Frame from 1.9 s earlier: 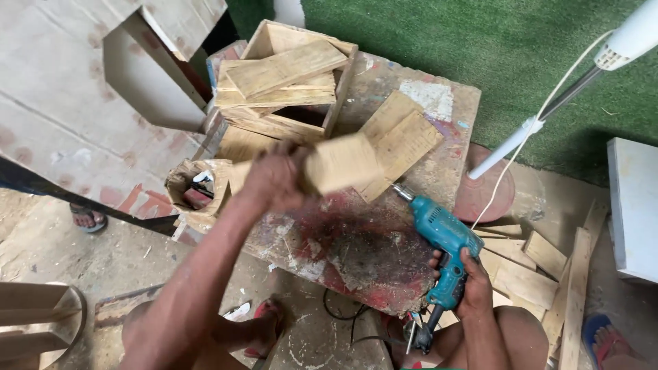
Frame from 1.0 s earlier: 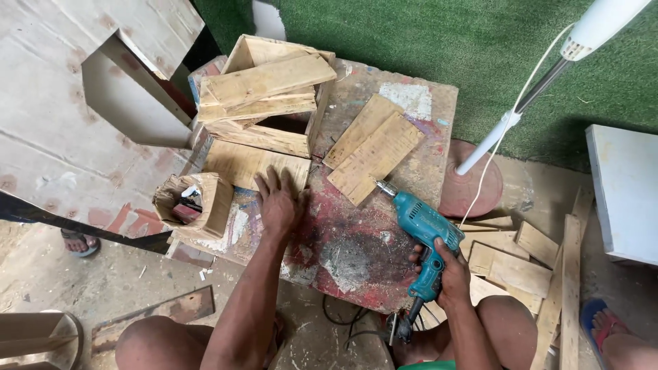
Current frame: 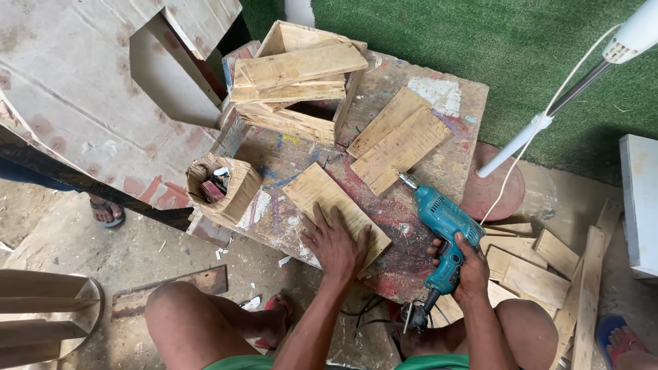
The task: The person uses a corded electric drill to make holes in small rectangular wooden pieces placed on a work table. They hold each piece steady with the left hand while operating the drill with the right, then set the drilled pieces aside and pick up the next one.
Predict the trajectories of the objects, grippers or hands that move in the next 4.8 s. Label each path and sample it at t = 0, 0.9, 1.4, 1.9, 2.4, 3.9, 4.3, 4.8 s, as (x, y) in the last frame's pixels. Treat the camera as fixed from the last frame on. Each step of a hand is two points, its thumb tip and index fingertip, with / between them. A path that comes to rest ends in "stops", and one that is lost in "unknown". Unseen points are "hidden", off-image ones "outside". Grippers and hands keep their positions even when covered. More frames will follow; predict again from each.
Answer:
pair of stacked wide wooden boards: (336, 214) (318, 227) (318, 224) (322, 218) (335, 238) (337, 232) (320, 176) (290, 80)
left hand: (369, 225)/(330, 204) (303, 225)/(299, 207) (307, 227)/(304, 204) (313, 231)/(320, 205) (328, 267)/(354, 238) (382, 252)/(363, 208) (362, 196)/(351, 146) (376, 144)/(376, 128)

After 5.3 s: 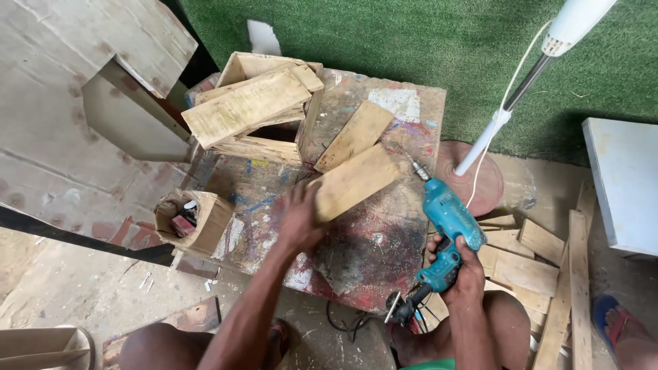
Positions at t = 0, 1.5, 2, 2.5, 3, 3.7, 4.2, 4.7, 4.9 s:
teal corded electric drill: (450, 221) (431, 222) (431, 220) (431, 219) (432, 216) (431, 219) (431, 218) (416, 232) (417, 230)
small rectangular wooden plank: (353, 184) (367, 137) (354, 165) (297, 242) (291, 245) (291, 248) (316, 160) (331, 164) (342, 138)
small rectangular wooden plank: (354, 137) (345, 116) (337, 127) stops
left hand: (322, 227)/(319, 183) (356, 164)/(334, 153) (336, 200)/(308, 168) (261, 283)/(259, 243) (331, 271)/(333, 245) (318, 263)/(302, 225) (369, 166)/(357, 136) (348, 209)/(317, 182) (351, 176)/(327, 151)
right hand: (458, 238)/(441, 231) (432, 232)/(428, 230) (431, 232)/(428, 229) (429, 229)/(432, 231) (431, 230)/(430, 231) (429, 233)/(426, 231) (428, 233)/(433, 234) (411, 242)/(414, 242) (413, 242)/(419, 239)

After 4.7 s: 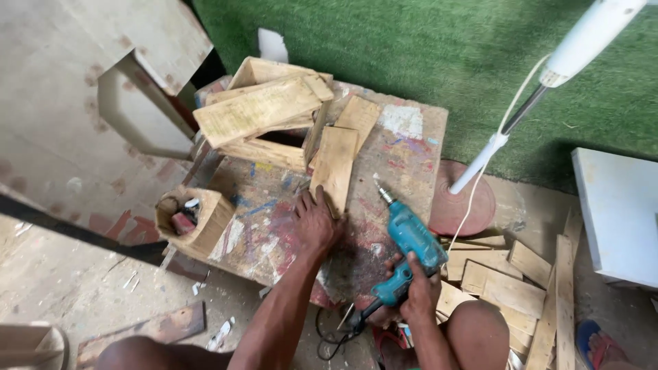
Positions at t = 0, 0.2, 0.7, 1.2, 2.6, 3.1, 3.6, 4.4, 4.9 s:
teal corded electric drill: (413, 242) (414, 241) (412, 242) (390, 248) (378, 246) stops
small rectangular wooden plank: (334, 170) (347, 145) (349, 131) (336, 130) stops
pale wooden plank: hidden hidden hidden hidden hidden hidden (478, 249) (531, 210) (321, 192)
small stack of wooden planks: hidden hidden hidden hidden hidden hidden (484, 264) (545, 239) (341, 218)
left hand: (348, 215)/(319, 186) (353, 183)/(332, 157) (361, 165)/(345, 145) (358, 230)/(347, 212) unknown
right hand: (408, 251)/(411, 251) (411, 251)/(416, 249) (410, 251)/(415, 248) (395, 256)/(402, 251) (483, 272)/(467, 245) (461, 236)/(464, 235) (466, 283)/(458, 260) (526, 222)/(570, 204) (336, 194)/(356, 191)

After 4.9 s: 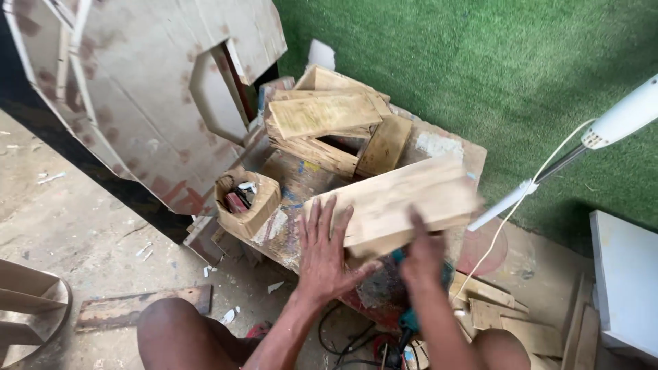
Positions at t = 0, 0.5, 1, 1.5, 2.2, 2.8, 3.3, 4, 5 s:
teal corded electric drill: (416, 288) (416, 288) (424, 267) (449, 279) (448, 282) (448, 281) (451, 275) (521, 298) (542, 281)
pale wooden plank: (389, 201) (328, 212) (328, 209) (327, 216) (327, 216) (327, 216) (330, 210) (399, 236) (379, 244)
small stack of wooden planks: (401, 231) (340, 229) (340, 228) (336, 240) (336, 240) (336, 240) (348, 226) (419, 249) (451, 201)
left hand: (376, 264)/(349, 206) (344, 250)/(321, 214) (351, 250)/(325, 213) (153, 269)/(146, 277) unknown
right hand: (410, 206)/(425, 209) (348, 224)/(354, 226) (417, 282)/(462, 271) (448, 294)/(463, 297) (443, 293)/(460, 296) (443, 293)/(460, 297) (457, 294)/(442, 284) (522, 321)/(512, 302) (544, 318)/(525, 288)

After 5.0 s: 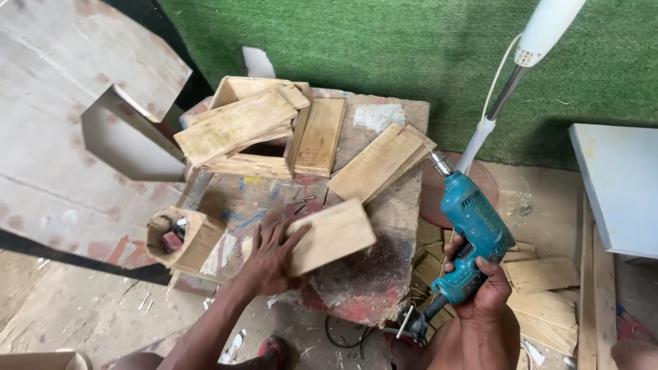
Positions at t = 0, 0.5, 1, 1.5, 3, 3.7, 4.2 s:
teal corded electric drill: (476, 221) (401, 241) (369, 243) (349, 250) (310, 248) (315, 247) (318, 244)
pale wooden plank: (314, 241) (276, 263) (267, 251) (269, 253) stops
left hand: (303, 286)/(309, 221) (305, 285)/(289, 242) (316, 253)/(302, 223) (323, 262)/(304, 227) stops
right hand: (479, 262)/(462, 233) (412, 278)/(402, 254) (385, 274)/(391, 212) (371, 275)/(353, 222) (317, 263)/(317, 227) (325, 261)/(326, 221) (328, 260)/(331, 224)

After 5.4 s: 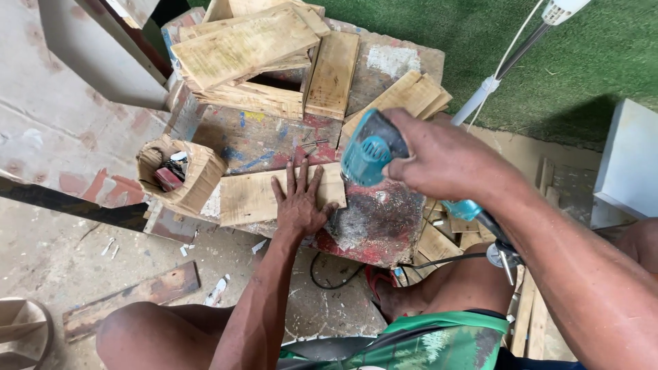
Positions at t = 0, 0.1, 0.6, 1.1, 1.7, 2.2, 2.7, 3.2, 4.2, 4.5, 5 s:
teal corded electric drill: (378, 152) (378, 144) (366, 148) (360, 148) (359, 145) (357, 145) (358, 145) (357, 147) (358, 152) (426, 108) (407, 155)
pale wooden plank: (283, 194) (283, 198) (283, 199) (283, 198) (284, 198) (282, 198) (283, 197) (282, 197) (284, 198) (282, 195) (331, 202)
left hand: (339, 205)/(321, 168) (339, 205)/(322, 170) (340, 208)/(331, 174) (339, 206)/(333, 176) (338, 209)/(332, 176) (338, 207)/(330, 174) (339, 207)/(330, 173) (337, 207)/(328, 173) (338, 209)/(327, 172) (336, 216)/(323, 170) (364, 228)/(356, 180)
right hand: (393, 171)/(384, 124) (393, 160)/(386, 110) (377, 161)/(370, 119) (371, 162)/(369, 122) (371, 159)/(374, 124) (368, 159)/(371, 128) (369, 158)/(374, 130) (368, 158)/(373, 131) (371, 172)/(364, 139) (431, 147)/(432, 86) (414, 184)/(419, 122)

